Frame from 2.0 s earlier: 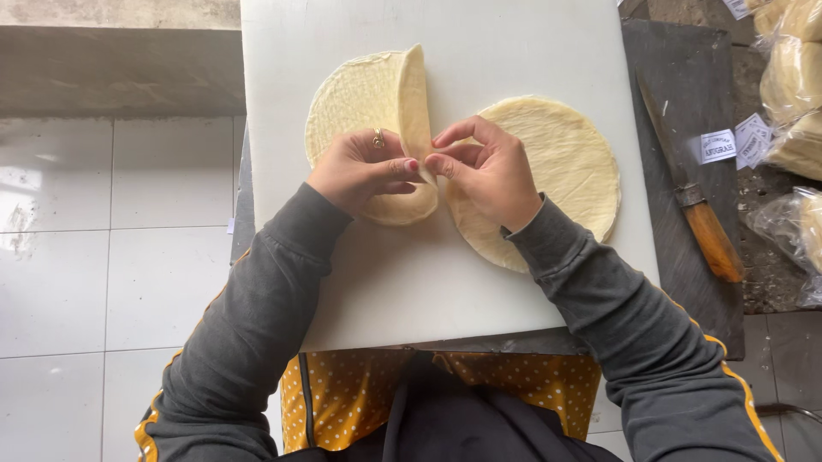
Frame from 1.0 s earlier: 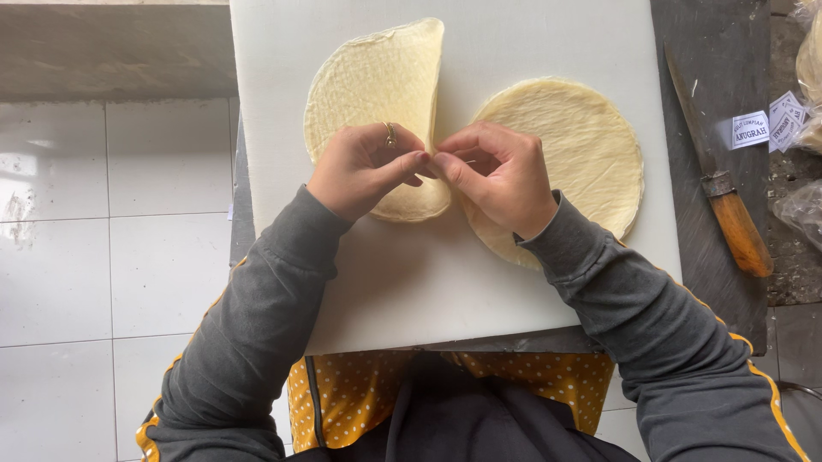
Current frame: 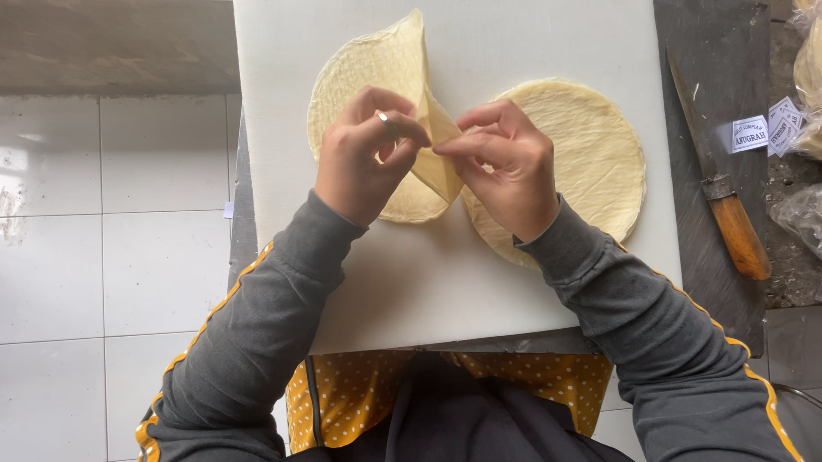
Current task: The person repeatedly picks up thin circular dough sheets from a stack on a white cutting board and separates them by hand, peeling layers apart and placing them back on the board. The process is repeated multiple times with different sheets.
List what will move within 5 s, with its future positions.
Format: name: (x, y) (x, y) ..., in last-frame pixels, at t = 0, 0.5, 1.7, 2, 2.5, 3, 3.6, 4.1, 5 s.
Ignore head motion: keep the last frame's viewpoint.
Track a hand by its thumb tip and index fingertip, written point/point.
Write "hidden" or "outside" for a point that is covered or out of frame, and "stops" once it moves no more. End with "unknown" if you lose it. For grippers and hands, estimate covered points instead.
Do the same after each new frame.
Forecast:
pale round dough sheet: (375, 103) (379, 110) (390, 163) (396, 176) (385, 175) (340, 147) (184, 135) (337, 27) (382, 74)
thin yellowish dough sheet: (439, 148) (449, 154) (452, 182) (472, 170) (477, 165) (473, 135) (592, 99) (768, 197) (431, 167)
small white paper label: hidden hidden hidden hidden (447, 154) (451, 118) hidden hidden (450, 141)
left hand: (417, 142)/(423, 134) (420, 136)/(412, 132) (402, 136)/(424, 124) (400, 137)/(401, 125) (384, 134)/(382, 119) (297, 98)/(309, 73) (65, 119)/(40, 67) outside (397, 164)/(420, 142)
right hand: (450, 151)/(447, 143) (459, 142)/(469, 135) (464, 150)/(448, 138) (466, 131)/(470, 124) (486, 131)/(469, 125) (518, 105)/(502, 74) (714, 77)/(723, 39) outside (454, 185)/(474, 151)

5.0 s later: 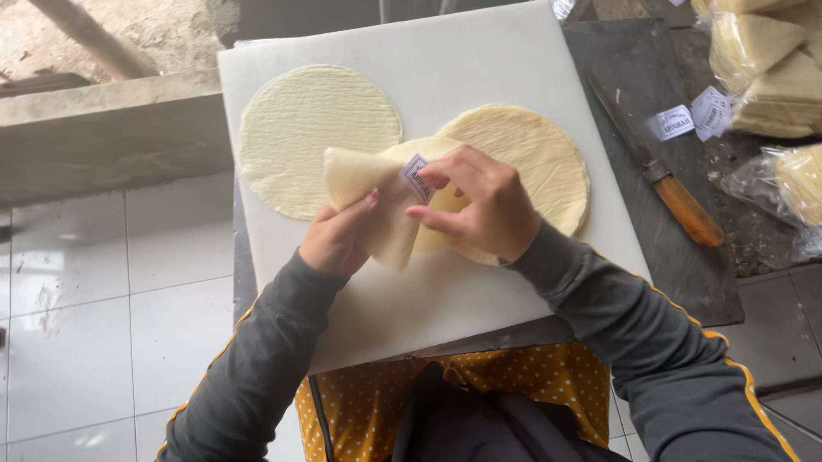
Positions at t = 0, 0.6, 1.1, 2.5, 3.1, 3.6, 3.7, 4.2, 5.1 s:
thin yellowish dough sheet: (401, 199) (396, 212) (334, 113) (429, 194) (434, 199) (444, 194) (446, 184) (440, 186) (437, 189)
small white paper label: (419, 177) (547, 85) (742, 163) stops
left hand: (372, 201)/(390, 181) (358, 211)/(369, 187) (335, 143)/(330, 113) (451, 201)/(460, 196) (453, 197)/(451, 190) (465, 207)/(451, 195) (466, 208)/(454, 196) (466, 212)/(454, 207) (453, 212)/(452, 210)
right hand: (415, 207)/(424, 179) (595, 78)/(588, 78) (669, 64)/(706, 30) (471, 193)/(476, 187) (466, 209)/(472, 195) (490, 205)/(480, 205) (493, 204)/(478, 205) (483, 208)/(487, 175) (477, 215)/(488, 183)

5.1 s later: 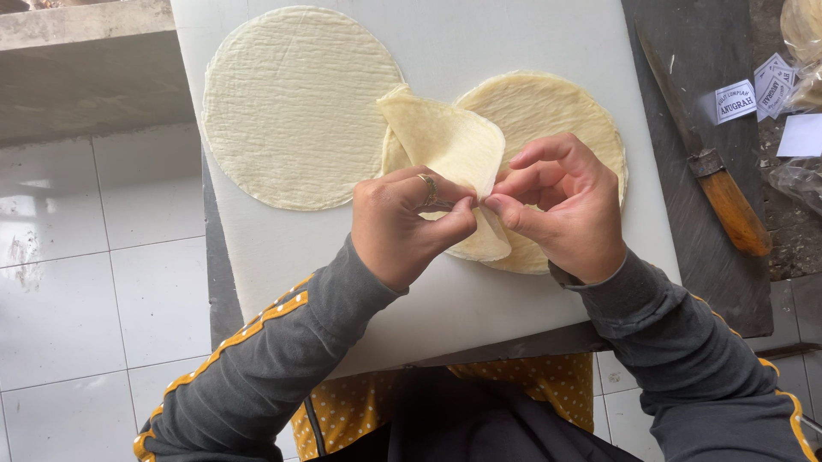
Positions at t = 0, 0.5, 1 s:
thin yellowish dough sheet: (450, 169) (468, 174) (465, 177)
left hand: (469, 202)/(468, 199) (433, 178)/(389, 157) (415, 168)/(389, 165)
right hand: (497, 204)/(515, 165) (547, 150)/(527, 147) (501, 172)/(510, 129)

